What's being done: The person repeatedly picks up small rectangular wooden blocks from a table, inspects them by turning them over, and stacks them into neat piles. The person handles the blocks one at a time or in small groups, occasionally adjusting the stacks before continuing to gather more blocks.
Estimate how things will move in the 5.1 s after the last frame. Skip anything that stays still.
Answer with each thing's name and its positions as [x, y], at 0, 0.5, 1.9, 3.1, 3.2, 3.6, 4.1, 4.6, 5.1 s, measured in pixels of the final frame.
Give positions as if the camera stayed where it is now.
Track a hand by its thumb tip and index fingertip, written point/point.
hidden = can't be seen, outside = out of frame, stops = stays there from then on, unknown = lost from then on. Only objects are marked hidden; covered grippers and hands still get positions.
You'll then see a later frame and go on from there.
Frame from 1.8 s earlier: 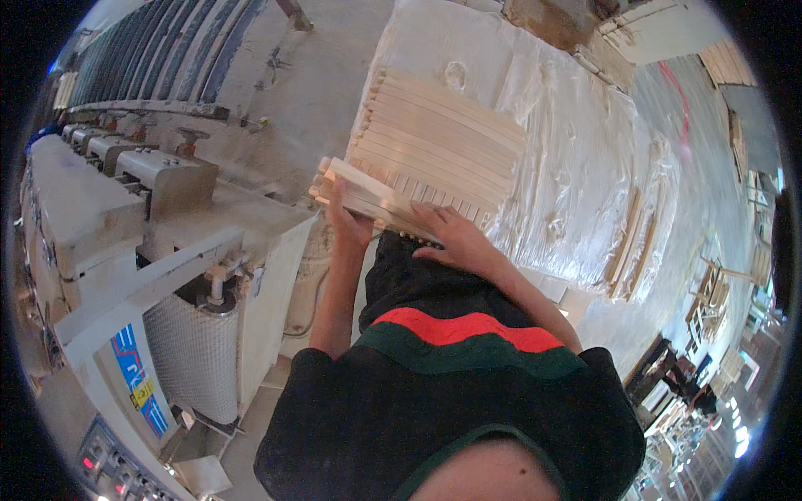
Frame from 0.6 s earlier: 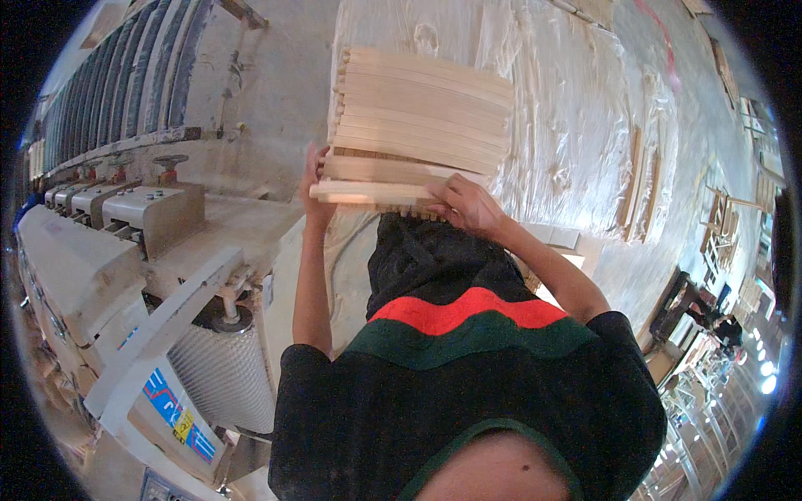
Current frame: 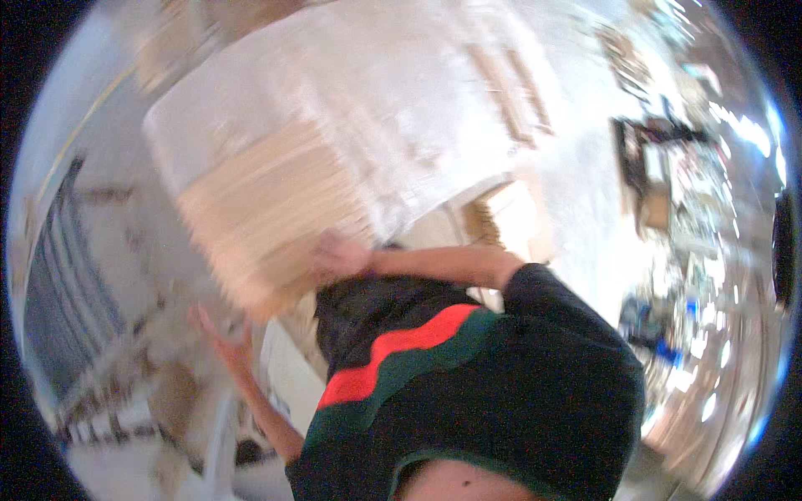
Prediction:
pair of wooden slats: [499, 93] [498, 81] [457, 127] [244, 182] [240, 187] [352, 170] [315, 189] [349, 255] [361, 122]
single curved wooden slat: [529, 90] [529, 90] [529, 90] [514, 47] [503, 50] [327, 125] [321, 121] [419, 168] [358, 66]
left hand: [251, 308]/[208, 295] [314, 265]/[285, 233] [476, 136]/[466, 103] [158, 250]/[161, 235] [149, 258]/[154, 235] [224, 158]/[222, 141] [284, 171]/[226, 159] [453, 227]/[404, 175] [182, 110]/[189, 92]
right hand: [328, 267]/[318, 255] [499, 105]/[521, 100] [441, 143]/[439, 103] [513, 79]/[521, 82] [502, 67]/[508, 70] [394, 146]/[393, 117] [409, 157]/[390, 131] [408, 169]/[389, 135] [420, 227]/[431, 191]

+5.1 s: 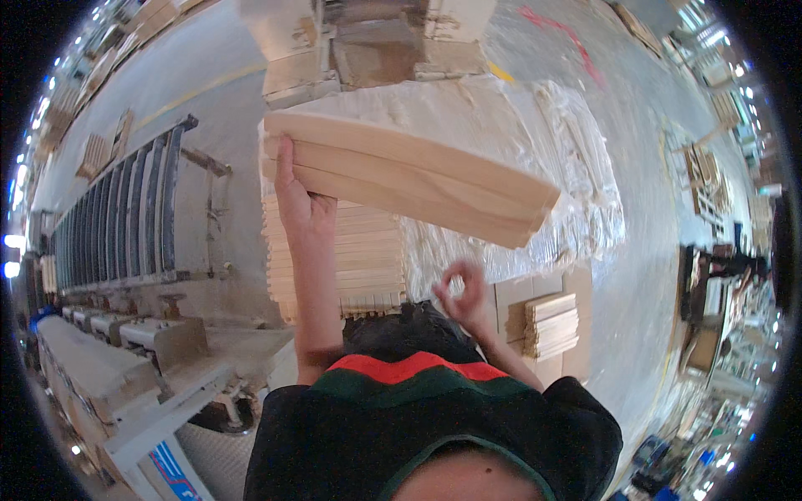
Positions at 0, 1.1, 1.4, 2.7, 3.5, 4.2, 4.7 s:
pair of wooden slats: [403, 192] [483, 241] [478, 234] [470, 215] [454, 240] [380, 269] [333, 311]
single curved wooden slat: [414, 150] [529, 204] [536, 200] [523, 198] [503, 212] [391, 231] [321, 300]
left hand: [288, 141]/[297, 130] [504, 256]/[485, 195] [498, 233]/[493, 206] [462, 217]/[460, 201] [488, 240]/[489, 210] [360, 246]/[339, 224] [287, 307]/[268, 302]
right hand: [437, 291]/[456, 265] [457, 247]/[505, 200] [461, 256]/[509, 199] [477, 232]/[476, 208] [442, 254]/[464, 221] [411, 284]/[431, 251] [365, 325]/[354, 295]

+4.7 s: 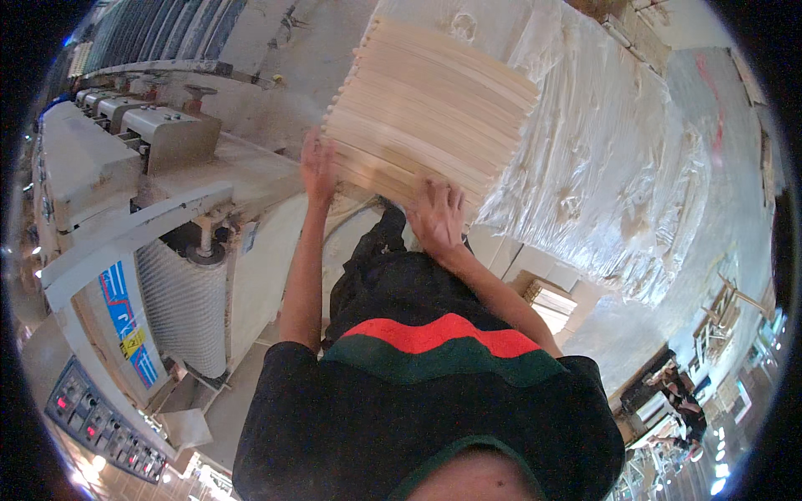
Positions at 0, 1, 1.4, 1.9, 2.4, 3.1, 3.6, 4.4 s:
bundle of five wooden slats: hidden [350, 184] [348, 185] [338, 186] [291, 210] [241, 362] [214, 424] [152, 331]
left hand: [337, 145]/[316, 129] [360, 177]/[333, 115] [358, 180]/[333, 114] [354, 183]/[332, 118] [320, 230]/[286, 131] [263, 357]/[192, 251] [232, 386]/[195, 320] [247, 354]/[246, 336]
right hand: [413, 214]/[425, 176] [445, 220]/[497, 192] [441, 225]/[492, 192] [443, 228]/[476, 181] [405, 235]/[436, 169] [299, 298]/[265, 226] [280, 343]/[227, 308] [178, 286]/[167, 254]

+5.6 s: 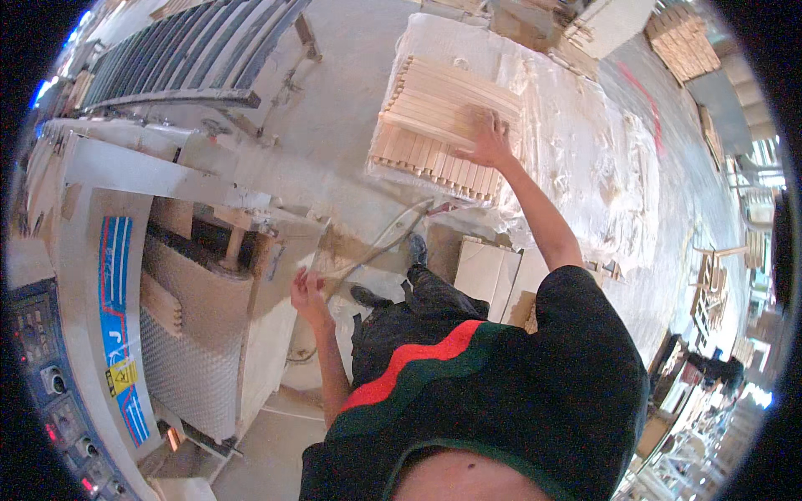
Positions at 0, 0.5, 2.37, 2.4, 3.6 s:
bundle of five wooden slats: [439, 120] [460, 123] [309, 375] [307, 379] [206, 347]
left hand: [310, 275]/[305, 269] [338, 255]/[333, 251] [339, 353]/[290, 301] [334, 358]/[285, 305] [236, 359]/[245, 317]
right hand: [456, 151]/[473, 110] [493, 155]/[528, 123] [331, 340]/[330, 280] [329, 343]/[324, 283] [257, 352]/[237, 309]

